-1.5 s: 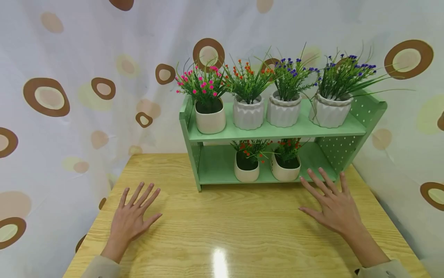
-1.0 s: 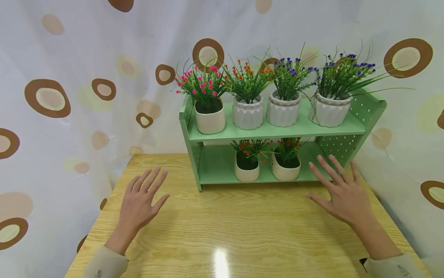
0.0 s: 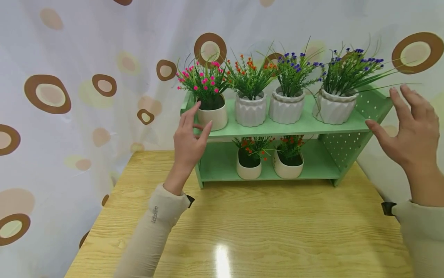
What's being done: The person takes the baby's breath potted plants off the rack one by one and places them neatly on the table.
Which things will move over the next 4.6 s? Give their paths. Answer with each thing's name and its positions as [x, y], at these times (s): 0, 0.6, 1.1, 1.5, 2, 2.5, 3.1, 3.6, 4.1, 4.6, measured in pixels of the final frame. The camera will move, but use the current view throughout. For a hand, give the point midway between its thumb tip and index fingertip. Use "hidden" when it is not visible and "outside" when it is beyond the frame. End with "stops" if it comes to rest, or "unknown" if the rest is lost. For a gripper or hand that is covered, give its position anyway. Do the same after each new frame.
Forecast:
pink flowers in smooth cream pot: [212, 102] [212, 101] [212, 101] [213, 102] [214, 105] [214, 112] [212, 135] [206, 151] [180, 151] [161, 145]
left hand: [212, 114] [219, 114] [221, 114] [222, 115] [223, 120] [223, 128] [220, 153] [214, 170] [190, 170] [173, 162]
right hand: [380, 108] [382, 99] stops

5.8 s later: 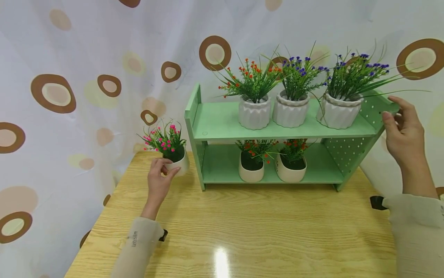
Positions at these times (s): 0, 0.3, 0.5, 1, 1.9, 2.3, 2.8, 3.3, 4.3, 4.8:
pink flowers in smooth cream pot: [173, 154] [177, 157] [180, 160] [185, 164] [187, 166] stops
left hand: [184, 165] [187, 167] [189, 169] [194, 171] [195, 176] [195, 178] [195, 179] [195, 178] [239, 126] [255, 112]

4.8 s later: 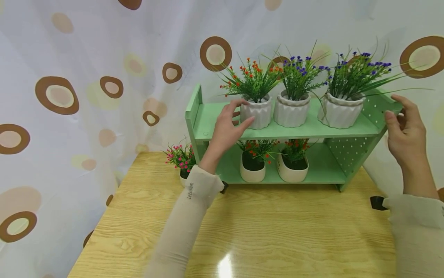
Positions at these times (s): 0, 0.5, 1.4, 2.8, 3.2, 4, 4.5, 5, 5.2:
orange flowers in ribbed white pot: [256, 99] [256, 99] [255, 102] [176, 110] [151, 113] [136, 144] [144, 159] [150, 165] [152, 166]
left hand: [255, 112] [259, 109] [257, 115] [185, 127] [162, 130] [150, 154] [155, 166] [159, 170] [161, 172]

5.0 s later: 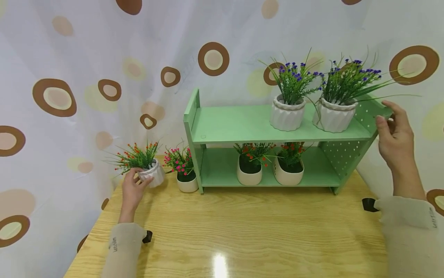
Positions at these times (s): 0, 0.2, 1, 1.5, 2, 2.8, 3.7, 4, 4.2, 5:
orange flowers in ribbed white pot: [147, 168] [149, 168] [153, 171] stops
purple flowers in ribbed white pot: [289, 100] [289, 100] [289, 100] [289, 100] [289, 100] [289, 100] [289, 100] [290, 99] [289, 101] [278, 111]
left hand: [156, 173] [158, 175] [162, 178] [161, 180] [162, 179] [177, 140] [288, 112] [290, 111] [291, 112] [278, 120]

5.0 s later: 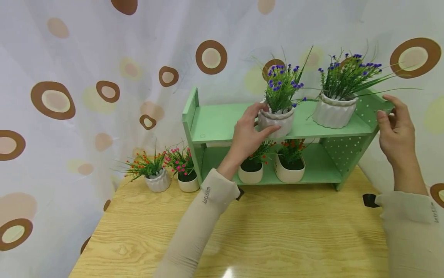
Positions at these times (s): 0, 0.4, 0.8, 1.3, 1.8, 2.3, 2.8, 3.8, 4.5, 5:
purple flowers in ribbed white pot: [277, 108] [270, 118] [253, 134] [206, 165] [183, 185] [179, 191] [178, 198] [178, 205] stops
left hand: [277, 118] [268, 129] [251, 147] [210, 177] [188, 192] [183, 198] [183, 205] [181, 211] [183, 206] [184, 188]

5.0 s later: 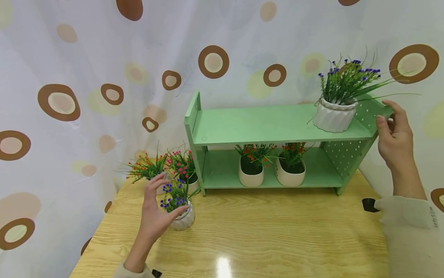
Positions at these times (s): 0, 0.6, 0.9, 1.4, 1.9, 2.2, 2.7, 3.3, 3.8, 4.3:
long-leaved purple flowers in ribbed white pot: [338, 100] [338, 100] [338, 100] [338, 101] [331, 104] [329, 105] [317, 109] [296, 118] [278, 147] [252, 161]
left hand: [186, 190] [280, 130] [321, 113] [335, 115] [325, 121] [324, 123] [313, 124] [291, 134] [271, 159] [248, 172]

